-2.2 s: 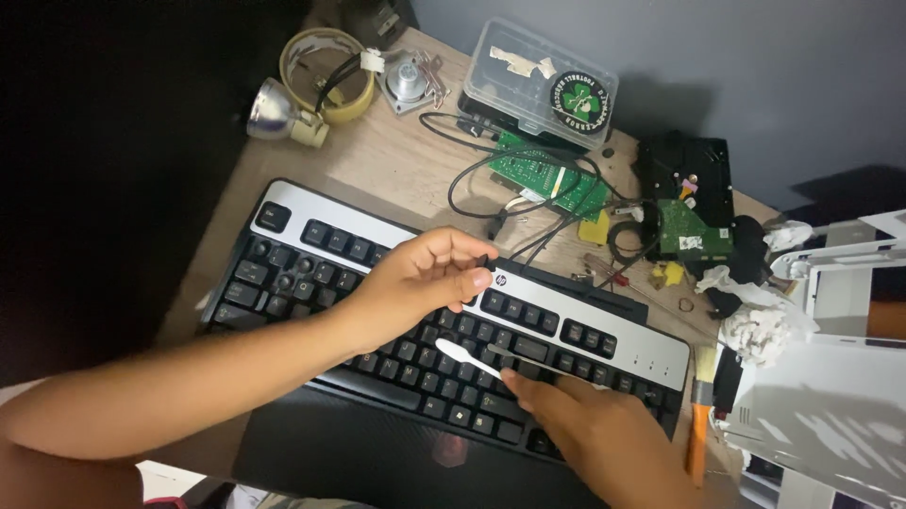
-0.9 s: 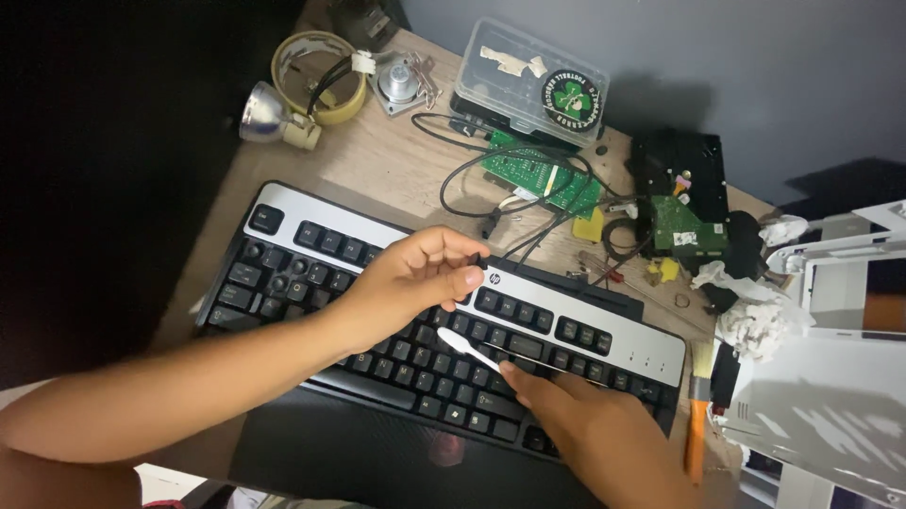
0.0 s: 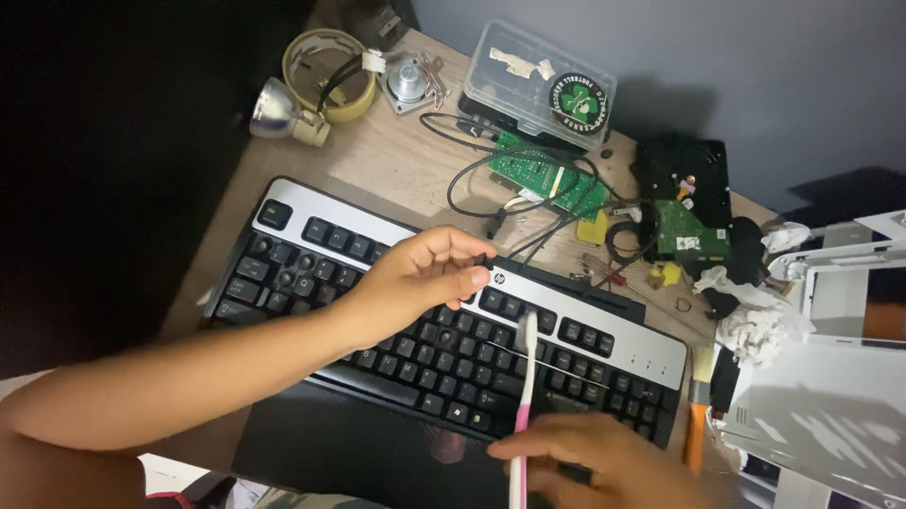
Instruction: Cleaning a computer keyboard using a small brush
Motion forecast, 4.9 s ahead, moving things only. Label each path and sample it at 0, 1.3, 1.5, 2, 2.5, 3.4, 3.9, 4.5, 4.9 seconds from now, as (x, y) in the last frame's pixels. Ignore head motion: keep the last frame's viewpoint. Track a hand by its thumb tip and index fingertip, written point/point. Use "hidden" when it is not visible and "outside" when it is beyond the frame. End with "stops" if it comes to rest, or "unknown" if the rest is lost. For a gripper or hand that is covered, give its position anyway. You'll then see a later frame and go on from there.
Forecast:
white and pink toothbrush: (522, 417) (509, 432) (510, 432) (508, 428) (501, 433) (508, 429) (523, 429) (515, 426) (491, 426)
right hand: (529, 477)/(491, 448) (496, 446)/(502, 448) (496, 454)/(508, 461) (493, 438)/(509, 453) (489, 450)/(500, 454) (496, 452)/(509, 455) (497, 441)/(507, 430) (487, 443)/(496, 430) (462, 431)/(497, 440)

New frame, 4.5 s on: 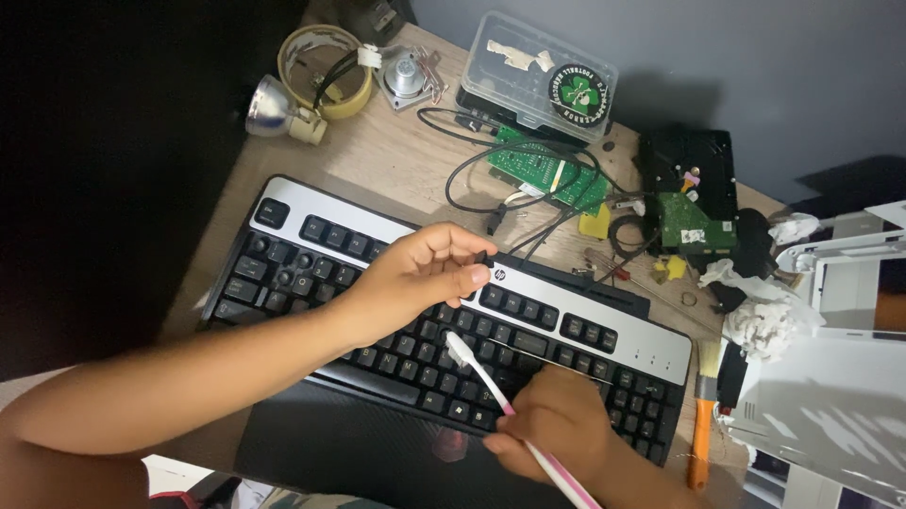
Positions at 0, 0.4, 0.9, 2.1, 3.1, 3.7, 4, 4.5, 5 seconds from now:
white and pink toothbrush: (520, 424) (495, 424) (504, 424) (506, 434) (509, 422) (503, 422) stops
right hand: (492, 441)/(501, 428) (467, 429)/(501, 437) (476, 425)/(499, 431) (479, 437)/(504, 445) (476, 433)/(499, 429) (467, 435)/(492, 429) stops

